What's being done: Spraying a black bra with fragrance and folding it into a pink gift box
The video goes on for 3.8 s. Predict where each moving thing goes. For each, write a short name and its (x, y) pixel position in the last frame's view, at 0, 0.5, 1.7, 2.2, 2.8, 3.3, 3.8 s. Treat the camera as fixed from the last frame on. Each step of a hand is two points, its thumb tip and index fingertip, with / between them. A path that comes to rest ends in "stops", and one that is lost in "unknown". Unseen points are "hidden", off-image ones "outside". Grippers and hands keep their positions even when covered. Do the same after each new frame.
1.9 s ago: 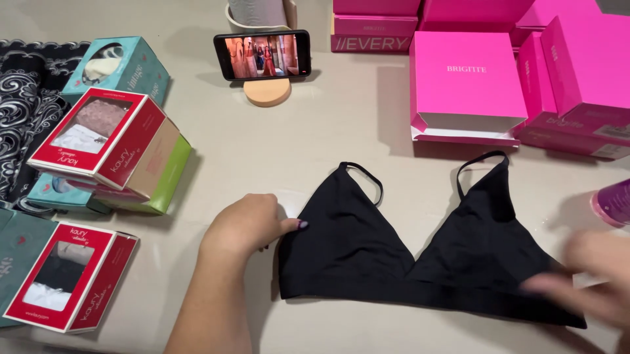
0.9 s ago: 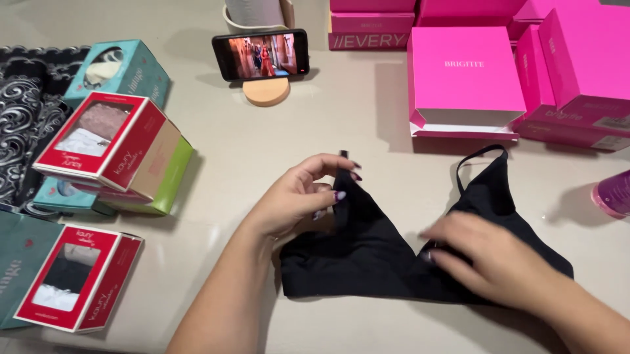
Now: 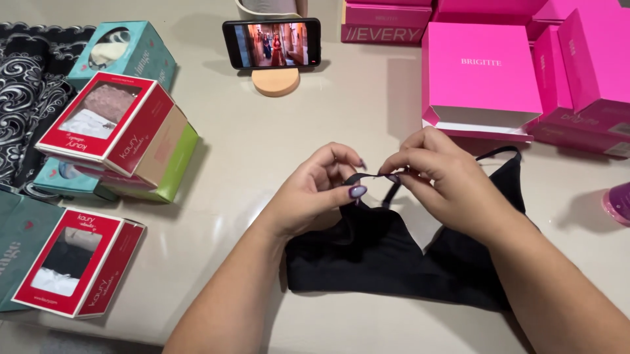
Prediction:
black bra: (418, 264) (419, 264) (422, 265) (420, 266) (428, 263) (428, 266) (433, 266)
left hand: (359, 191)/(358, 168) (357, 177)/(371, 180) (360, 181)/(372, 162) (370, 223)/(376, 184) (350, 197)/(360, 141) (351, 171)/(359, 130) (358, 196)/(370, 179)
right hand: (403, 177)/(383, 171) (401, 159)/(399, 153) unknown

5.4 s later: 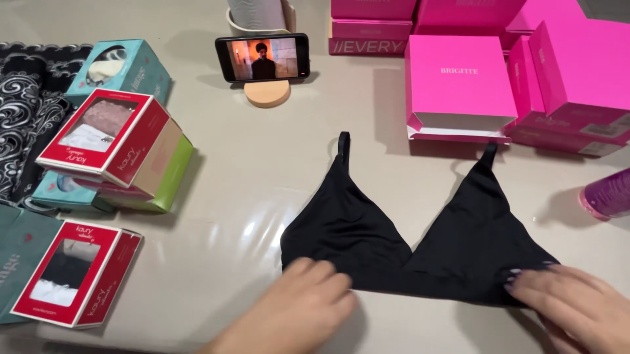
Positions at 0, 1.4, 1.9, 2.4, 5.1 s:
black bra: (418, 264) outside outside (479, 204) (597, 234)
left hand: (330, 312)/(338, 306) outside outside (331, 193)/(325, 186) (516, 321)/(493, 266)

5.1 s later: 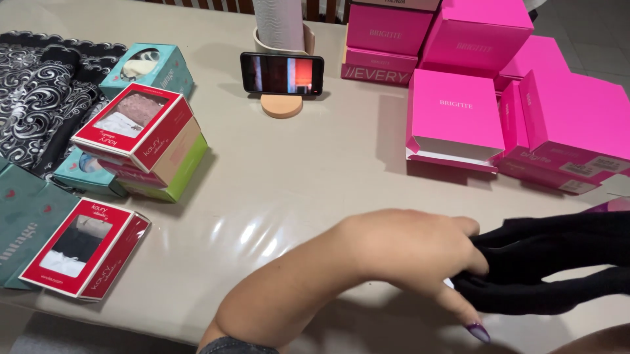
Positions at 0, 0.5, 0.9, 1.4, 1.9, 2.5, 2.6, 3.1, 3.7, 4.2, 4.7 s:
black bra: (551, 261) (552, 252) (523, 247) (471, 252) (553, 157) (478, 137) (479, 142) (481, 145) (468, 176) (499, 220) (530, 216)
left hand: (479, 329)/(467, 285) (483, 284)/(451, 235) (493, 215)/(496, 171) (492, 185)/(474, 115) (498, 239)/(469, 129) (428, 132)/(443, 121) (432, 135)/(446, 122) (441, 161)/(454, 106) (463, 159)/(458, 139) (450, 168)/(445, 162) (404, 173)/(417, 158)

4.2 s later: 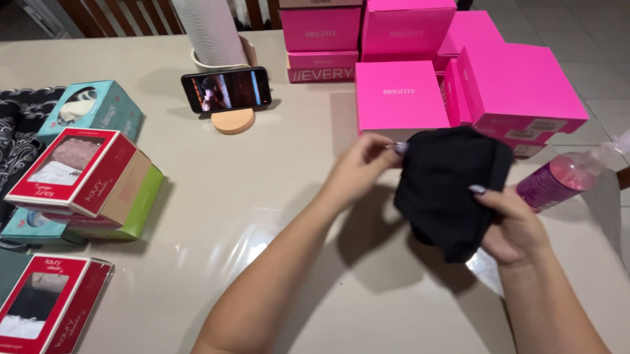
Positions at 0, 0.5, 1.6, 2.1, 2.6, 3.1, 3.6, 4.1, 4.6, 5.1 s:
black bra: (451, 192) (479, 182) (395, 251) (398, 277) (392, 308) (420, 277) (460, 297) (396, 317) (394, 269) (386, 251)
pink Brigitte gift box with white flap: (400, 98) (400, 98) (394, 121) (394, 124) (364, 156) (342, 156) (341, 165) (368, 169) (331, 159) (328, 162)
left hand: (396, 150)/(392, 146) (361, 162)/(371, 146) (347, 160)/(368, 136) (358, 177)/(363, 142) (343, 236)/(344, 202) (329, 233)/(327, 202) (332, 241)/(320, 208) (343, 252)/(349, 227) (315, 239)/(335, 214) (323, 245)/(342, 216)
right hand: (478, 197)/(472, 169) (512, 189)/(505, 166) (421, 248)/(405, 214) (421, 261)/(395, 231) (412, 292)/(380, 218) (444, 255)/(414, 192) (498, 289)/(444, 226) (423, 330)/(386, 241) (417, 239)/(397, 206) (407, 226)/(410, 181)

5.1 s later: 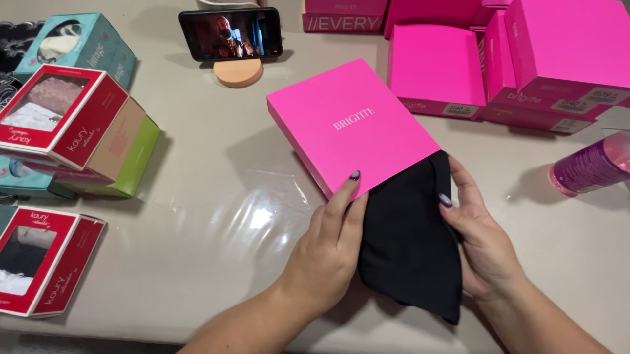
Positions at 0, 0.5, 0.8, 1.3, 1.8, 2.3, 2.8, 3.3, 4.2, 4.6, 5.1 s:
black bra: (409, 234) (413, 242) (409, 241) (407, 240) (414, 244) (410, 241) (408, 240) (407, 233) (405, 221) (407, 225) (413, 232)
pink Brigitte gift box with white flap: (352, 128) (363, 128) (363, 132) (368, 137) (382, 139) (382, 151) (373, 156) (370, 153) (357, 149) (366, 156) (382, 162)
left hand: (339, 224)/(364, 192) (345, 223)/(374, 197) (345, 229)/(374, 196) (342, 231)/(374, 196) (356, 236)/(383, 207) (351, 226)/(377, 194) (353, 217)/(366, 206) (345, 222)/(369, 201) (337, 215)/(361, 189) (347, 226)/(371, 201) (364, 231)/(383, 212)
right hand: (438, 209)/(444, 157) (437, 213)/(424, 178) (431, 207)/(423, 175) (420, 227)/(419, 170) (424, 227)/(417, 165) (424, 224)/(408, 172) (433, 218)/(411, 168) (424, 212)/(411, 182) (440, 228)/(432, 181) (426, 222)/(410, 194) (432, 228)/(420, 210)

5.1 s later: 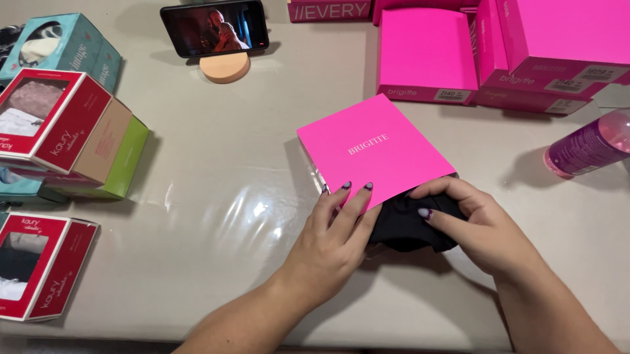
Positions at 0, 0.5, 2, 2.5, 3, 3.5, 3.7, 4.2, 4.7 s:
black bra: (408, 222) (410, 216) (391, 205) (386, 203) (394, 196) (394, 197) (405, 203) stops
pink Brigitte gift box with white flap: (372, 152) (372, 148) (355, 145) (354, 146) (356, 145) (361, 150) (372, 156) stops
left hand: (357, 224)/(376, 204) (354, 221)/(374, 201) (327, 215)/(354, 184) (327, 213)/(352, 184) (344, 211)/(352, 186) (359, 212)/(356, 190) (367, 223)/(365, 199) stops
right hand: (428, 218)/(415, 199) (435, 218)/(418, 197) (431, 236)/(411, 185) (416, 241)/(408, 201) (438, 211)/(423, 198) (434, 203)/(427, 189) (436, 200)/(437, 190) (433, 213)/(428, 186) (429, 203)/(429, 194)

